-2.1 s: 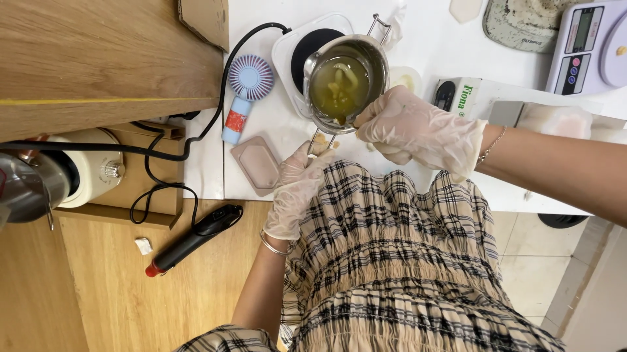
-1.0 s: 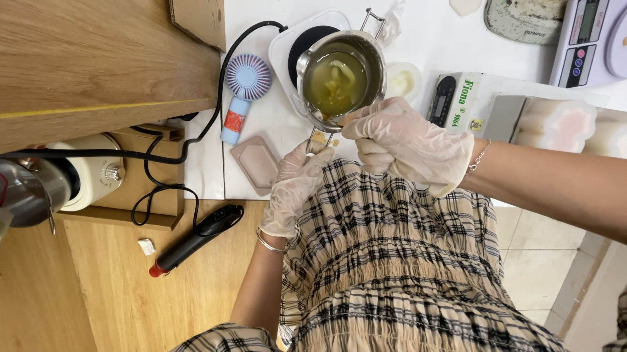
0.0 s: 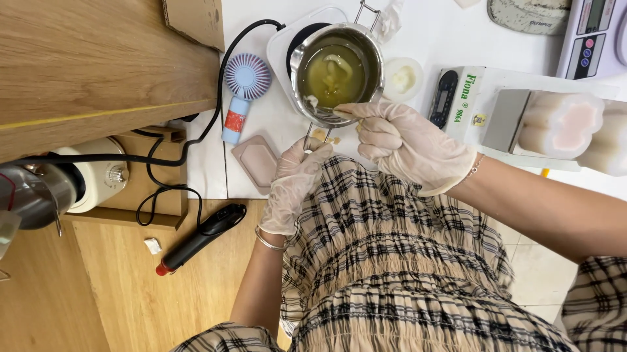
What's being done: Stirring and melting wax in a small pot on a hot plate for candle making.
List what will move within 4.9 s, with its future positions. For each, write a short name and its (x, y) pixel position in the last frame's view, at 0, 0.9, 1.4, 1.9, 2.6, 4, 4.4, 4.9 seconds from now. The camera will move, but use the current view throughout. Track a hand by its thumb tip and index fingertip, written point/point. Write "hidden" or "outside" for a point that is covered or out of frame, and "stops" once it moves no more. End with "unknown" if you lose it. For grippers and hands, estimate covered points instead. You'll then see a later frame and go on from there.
long gold stirring spoon: (331, 110) (372, 93) (365, 103) (360, 113) (346, 121) (326, 123) (342, 97) (358, 105)
right hand: (362, 107)/(346, 109) (389, 115)/(399, 105) (378, 109)/(376, 115) (376, 122)/(377, 130) (363, 131)/(360, 135) (343, 128)/(337, 134) (361, 109)/(341, 106) (366, 109)/(375, 107)

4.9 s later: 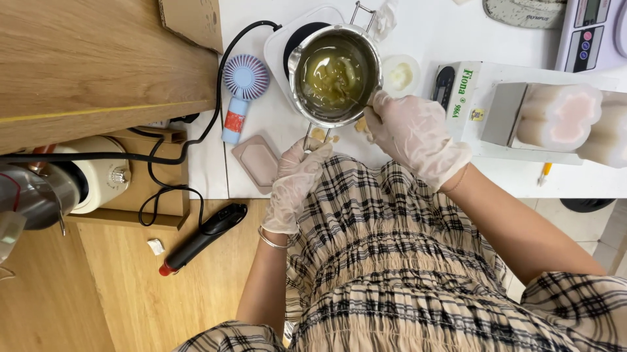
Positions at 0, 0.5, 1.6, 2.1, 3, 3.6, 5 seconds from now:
stainless steel melting pot: (336, 75) (339, 75) (340, 72) (332, 73) (330, 75) (333, 68) (317, 69)
long gold stirring spoon: (361, 103) (364, 101) (345, 102) (324, 108) (320, 81) (348, 62) (342, 41)
left hand: (326, 148)/(326, 147) (329, 148)/(328, 148) (328, 147)/(328, 145) (325, 148)/(323, 149) (323, 147)/(319, 152) (315, 142)/(296, 127) (312, 140)/(303, 141)
right hand: (369, 107)/(378, 105) (377, 106)/(379, 103) (361, 111)/(356, 113) (340, 120)/(335, 108) (333, 97)/(326, 89) (358, 68)/(356, 56) (354, 58)/(356, 48)

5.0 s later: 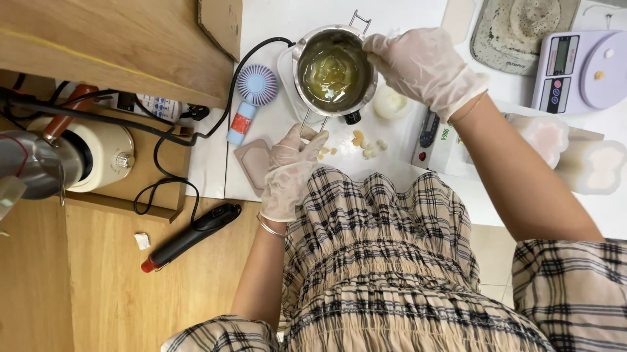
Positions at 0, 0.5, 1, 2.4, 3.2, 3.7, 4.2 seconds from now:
stainless steel melting pot: (335, 70) (333, 71) (332, 68) (346, 72) (345, 76) stops
long gold stirring spoon: (361, 46) (369, 77) (355, 91) (362, 52) (354, 54) (351, 54) (345, 58)
left hand: (325, 138)/(316, 139) (324, 137)/(315, 137) (324, 133)/(313, 135) (316, 134)/(299, 114) (314, 137)/(298, 118) stops
right hand: (370, 62)/(373, 54) (365, 86)/(367, 80) (370, 90)/(375, 84) (379, 58)/(401, 58) (375, 57)/(395, 48) (363, 55)/(385, 39) (358, 65)/(378, 47)

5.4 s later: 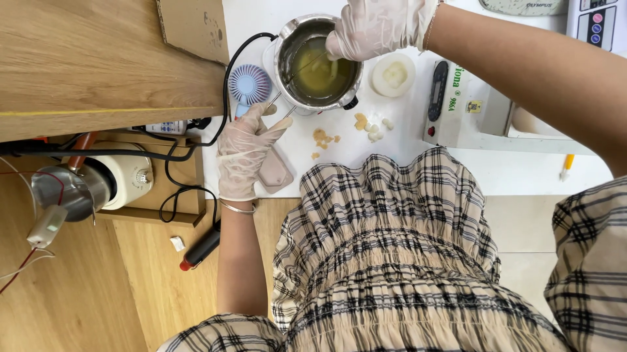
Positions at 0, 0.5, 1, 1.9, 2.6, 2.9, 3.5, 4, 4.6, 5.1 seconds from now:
stainless steel melting pot: (318, 62) (318, 61) (318, 61) (318, 60) (317, 59) (316, 57) (315, 53) (302, 44) (296, 45) (291, 45)
long gold stirring spoon: (319, 58) (330, 75) (329, 34) (317, 49) (325, 34) (339, 57) (337, 92) (327, 68) (324, 33) (316, 56)
right hand: (340, 49)/(352, 32) (360, 44)/(367, 43) (347, 29)/(367, 17) (340, 48)/(347, 27) (352, 33)/(360, 23) (356, 58)/(373, 46) (346, 98)/(353, 86) (341, 69)/(347, 60) (331, 58)/(345, 57) (330, 61)/(345, 58)

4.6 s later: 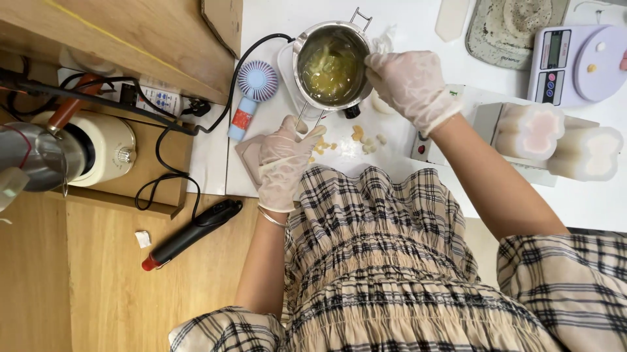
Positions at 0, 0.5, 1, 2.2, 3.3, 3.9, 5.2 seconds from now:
long gold stirring spoon: (359, 58) (347, 77) (353, 95) (350, 70) (348, 52) (361, 61) (363, 78)
left hand: (324, 132)/(301, 131) (325, 129)/(301, 132) (320, 130)/(299, 133) (325, 125)/(300, 126) (330, 121)/(307, 135) stops
right hand: (364, 79)/(374, 79) (361, 82)/(372, 81) (363, 85)/(376, 87) (362, 80)/(363, 79) (363, 62)/(363, 62) (370, 60)/(371, 61) (370, 72)/(378, 70)

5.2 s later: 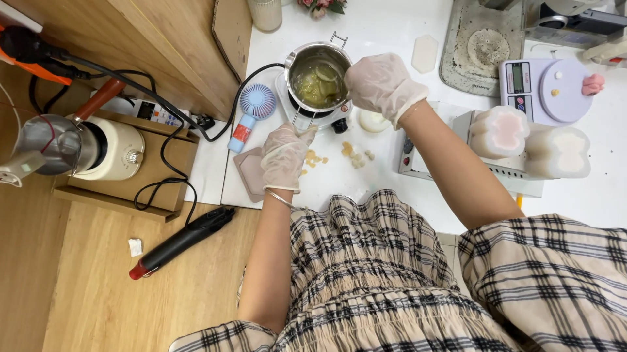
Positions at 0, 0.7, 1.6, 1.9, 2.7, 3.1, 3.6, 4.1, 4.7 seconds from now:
stainless steel melting pot: (319, 76) (317, 75) (315, 87) (313, 88) (309, 91) (307, 91) (321, 89) stops
long gold stirring spoon: (343, 95) (330, 93) (340, 88) (319, 105) (313, 105) (319, 106) (347, 92) (338, 100) (327, 93)
left hand: (317, 129)/(296, 139) (315, 129)/(294, 136) (312, 141)/(319, 148) (314, 146)/(323, 152) (313, 147)/(321, 153) (310, 146)/(315, 150) (299, 142)/(299, 143) stops
right hand: (348, 89)/(356, 89) (347, 89)/(344, 88) (353, 94)/(348, 89) (326, 130)/(317, 113) (316, 132)/(309, 113) (316, 127)/(314, 109) (366, 79)/(355, 80) (360, 82)/(348, 87) (345, 77)/(336, 81)

